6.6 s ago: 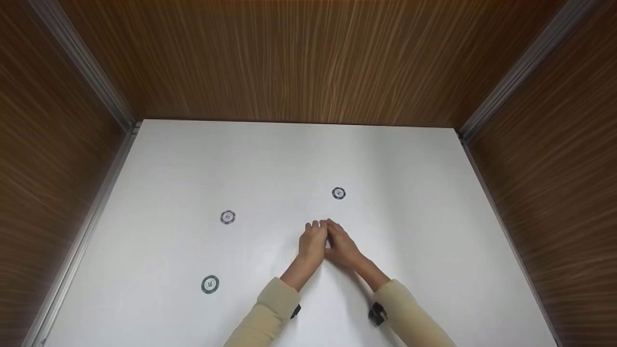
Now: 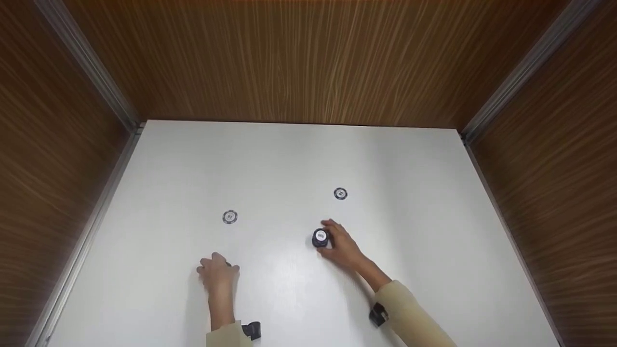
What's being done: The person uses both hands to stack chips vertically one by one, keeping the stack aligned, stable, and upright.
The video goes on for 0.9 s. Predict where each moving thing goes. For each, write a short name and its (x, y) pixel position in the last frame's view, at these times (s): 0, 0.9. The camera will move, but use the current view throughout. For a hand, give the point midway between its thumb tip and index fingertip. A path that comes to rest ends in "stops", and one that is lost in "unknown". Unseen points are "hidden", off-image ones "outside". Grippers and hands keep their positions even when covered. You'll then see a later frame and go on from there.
left hand: (236, 264) (245, 251)

